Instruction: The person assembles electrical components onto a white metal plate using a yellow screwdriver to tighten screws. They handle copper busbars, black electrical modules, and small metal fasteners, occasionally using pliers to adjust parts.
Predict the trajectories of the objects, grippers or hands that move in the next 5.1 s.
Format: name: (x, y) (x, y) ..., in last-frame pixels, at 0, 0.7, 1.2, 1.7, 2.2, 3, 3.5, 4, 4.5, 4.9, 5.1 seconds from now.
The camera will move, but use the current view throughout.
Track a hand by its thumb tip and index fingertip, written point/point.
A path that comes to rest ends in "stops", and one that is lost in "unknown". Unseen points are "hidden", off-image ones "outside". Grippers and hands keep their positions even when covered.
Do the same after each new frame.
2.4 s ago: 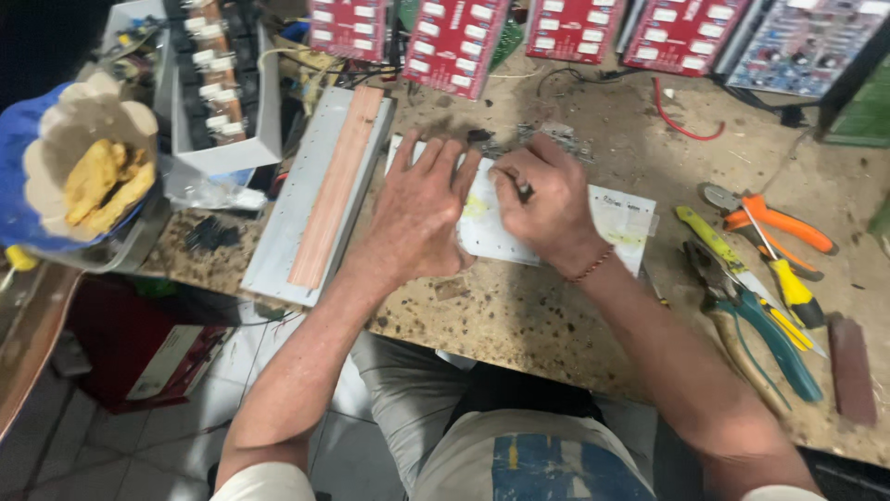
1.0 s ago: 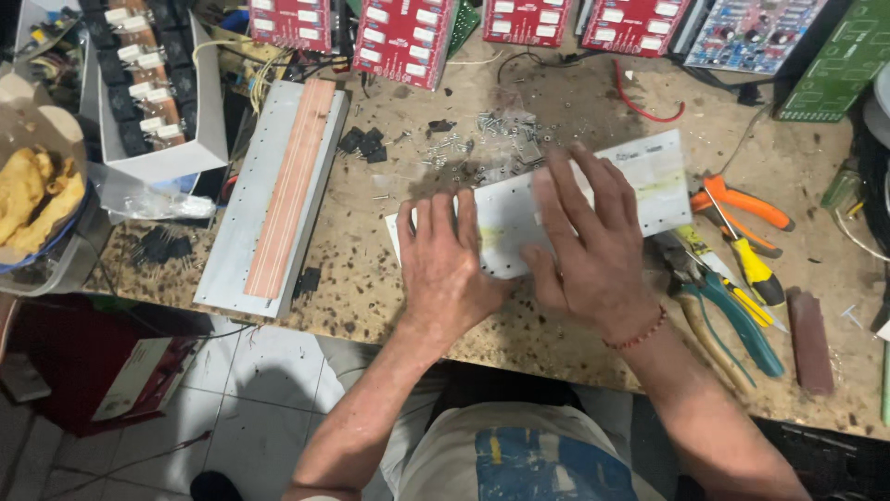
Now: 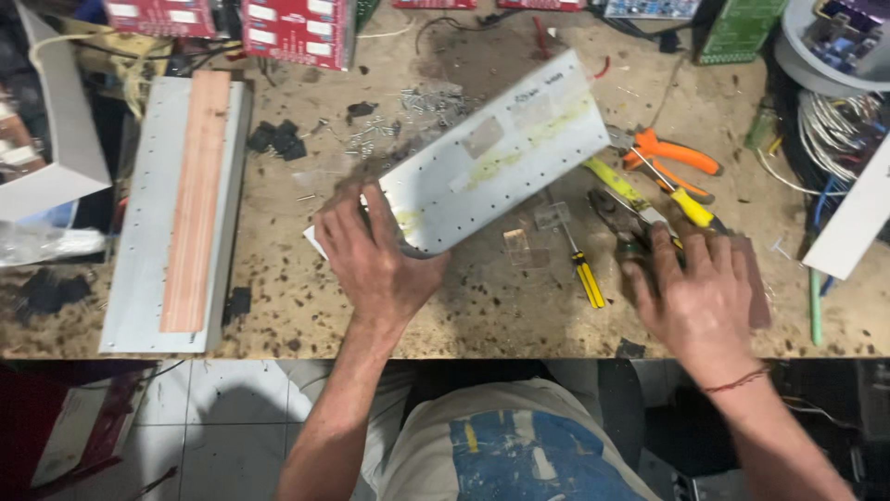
white drilled metal plate: (470, 168) (452, 185) (455, 184) (474, 175) (470, 177) (458, 178) (471, 176) (463, 197) (453, 205) stops
screwdriver with chunky yellow and black handle: (677, 195) (677, 195) (661, 182) (498, 239) (460, 231) (454, 226) (461, 191) (462, 178) (357, 155) (291, 170) (315, 179)
teal-handled pliers: (651, 253) (644, 235) (648, 265) (648, 265) (648, 265) (648, 265) (648, 265) (648, 265) (648, 265) (638, 246) (647, 231)
left hand: (472, 227)/(371, 184) (453, 235)/(380, 189) (447, 229)/(381, 197) (470, 231)/(383, 192) (451, 240)/(385, 188) (463, 241)/(378, 194) (446, 227)/(380, 182) (471, 246)/(376, 185) (386, 165)/(389, 158) (322, 139)/(349, 167) (344, 142)/(371, 167)
right hand: (626, 270)/(652, 232) (639, 282)/(640, 261) (666, 207)/(688, 178) (531, 266)/(506, 242) (482, 257)/(461, 236) (481, 242)/(459, 226) (490, 210)/(479, 214) (484, 179)/(483, 176) (625, 186)/(647, 166) (633, 290)/(662, 229) (650, 264)/(670, 205)

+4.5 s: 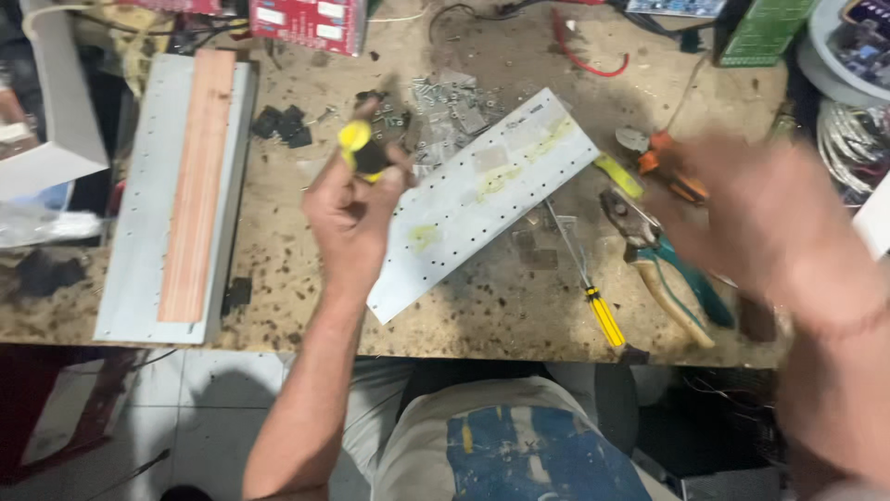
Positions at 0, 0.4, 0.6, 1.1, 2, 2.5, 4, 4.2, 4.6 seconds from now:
white drilled metal plate: (476, 199) (476, 199) (476, 199) (476, 199) (476, 199) (476, 199) (458, 197) (458, 198) (442, 210)
screwdriver with chunky yellow and black handle: (367, 153) (299, 166) (324, 176) (348, 163) (402, 172) (370, 160) (304, 178) stops
teal-handled pliers: (661, 267) (648, 255) (656, 239) (679, 212) (454, 190) (590, 190) (669, 213) (678, 225) (707, 265)
left hand: (396, 164)/(399, 157) (331, 135)/(358, 165) (354, 139)/(381, 166) (384, 130)/(403, 170) (437, 150)/(422, 188) (408, 131)/(414, 149) (476, 258)/(424, 164) (471, 254)/(425, 167) (444, 270)/(416, 184)
right hand: (644, 194)/(668, 175) (642, 298)/(674, 237) (659, 272)/(683, 212) (649, 248)/(694, 198) (468, 209)/(454, 135) (574, 224)/(609, 147) (619, 197)/(644, 159) (559, 149)/(607, 76) (568, 115)/(574, 92)

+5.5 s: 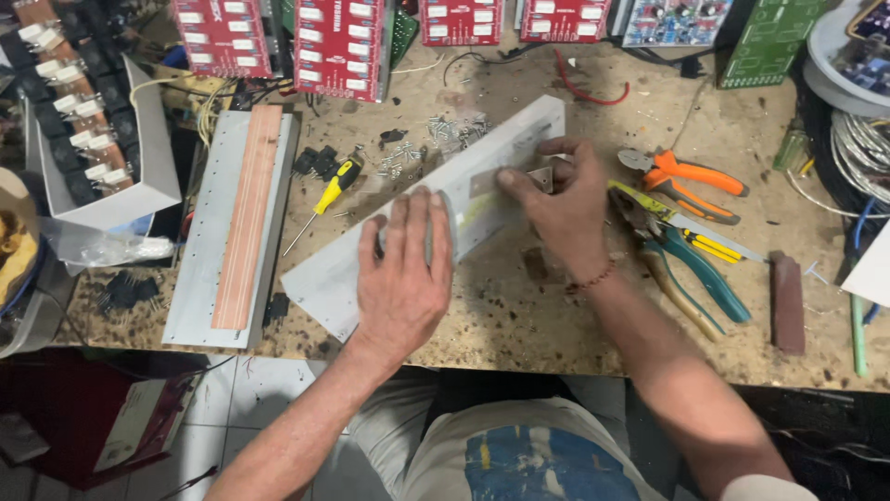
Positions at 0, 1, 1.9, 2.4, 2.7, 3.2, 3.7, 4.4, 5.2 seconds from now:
white drilled metal plate: (434, 220) (421, 215) (411, 193) (301, 204) (257, 198) (217, 222) (198, 239) (215, 227) (235, 211)
long screwdriver with yellow striped handle: (590, 293) (590, 293) (590, 293) (590, 293) (591, 272) (617, 253) (587, 278) stops
bunch of thin mica insulator sheets: (535, 263) (535, 263) (535, 263) (535, 263) (535, 263) (535, 263) (535, 263) (538, 200) (560, 243)
left hand: (438, 245)/(436, 198) (425, 238)/(427, 190) (418, 250)/(369, 175) (338, 271)/(232, 225) (311, 273)/(204, 243) (289, 289)/(170, 269) (266, 293)/(149, 285) (267, 255)/(164, 217) (278, 252)/(214, 193)
right hand: (514, 170)/(541, 153) (479, 192)/(489, 170) (523, 242)/(515, 232) (580, 245)/(598, 243) (610, 295)/(612, 289) (617, 264)/(601, 256) (561, 224)/(545, 206) (548, 220)/(538, 207) (560, 238)/(551, 226)

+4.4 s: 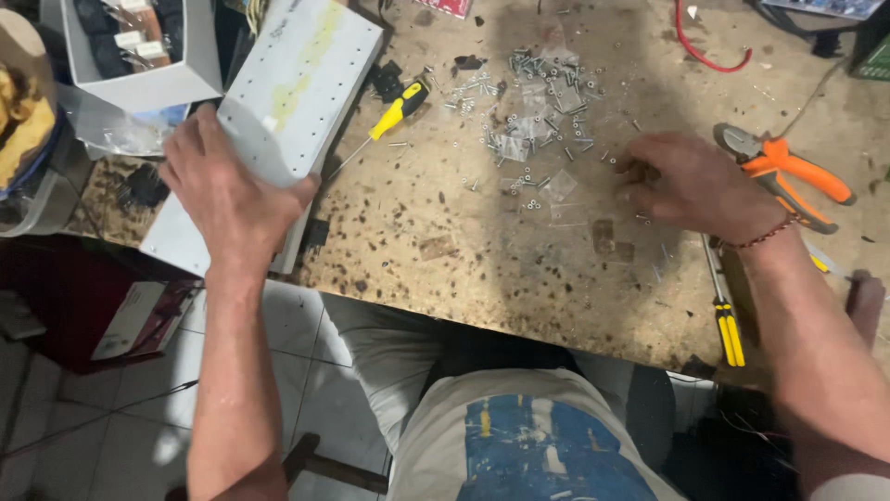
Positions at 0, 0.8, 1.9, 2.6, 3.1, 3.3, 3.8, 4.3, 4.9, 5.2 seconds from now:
white drilled metal plate: (260, 132) (285, 118) stops
bunch of thin mica insulator sheets: (629, 170) (646, 222) (606, 237) (576, 212) (561, 188) (564, 190) (571, 188) (567, 190) (615, 161) (586, 201)
brownish translucent mica sheet: (437, 246) (437, 246) (422, 252) hidden hidden hidden (442, 274) (443, 280) (444, 287) (444, 290)
left hand: (313, 175)/(210, 109) (331, 175)/(270, 91) (425, 262)/(435, 249) (435, 269)/(444, 244) (491, 216)/(514, 174) (488, 211)/(515, 172) (429, 232)/(442, 216) (429, 285)/(448, 252) (437, 292)/(456, 265) (449, 289)/(460, 257)
right hand: (629, 194)/(619, 178) (640, 217)/(633, 201) (609, 262)/(611, 239) (570, 235)/(572, 206) (563, 202)/(556, 171) (562, 210)/(558, 180) (568, 208)/(569, 189) (560, 211)/(570, 196) (595, 176)/(598, 152) (569, 214)/(564, 180)

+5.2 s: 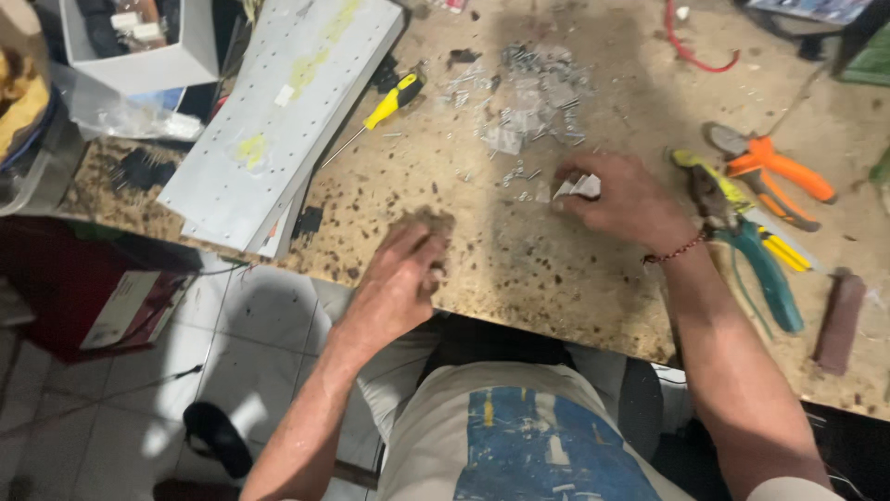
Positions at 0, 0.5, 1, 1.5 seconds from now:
bunch of thin mica insulator sheets: (578, 186) (562, 203) (443, 333) (447, 341)
left hand: (441, 272)/(453, 239) (413, 276)/(415, 260) (432, 324)/(439, 313) (420, 327)/(447, 319)
right hand: (562, 201)/(558, 167) (551, 223)/(541, 207) (460, 320)/(436, 276) (451, 326)/(449, 331)

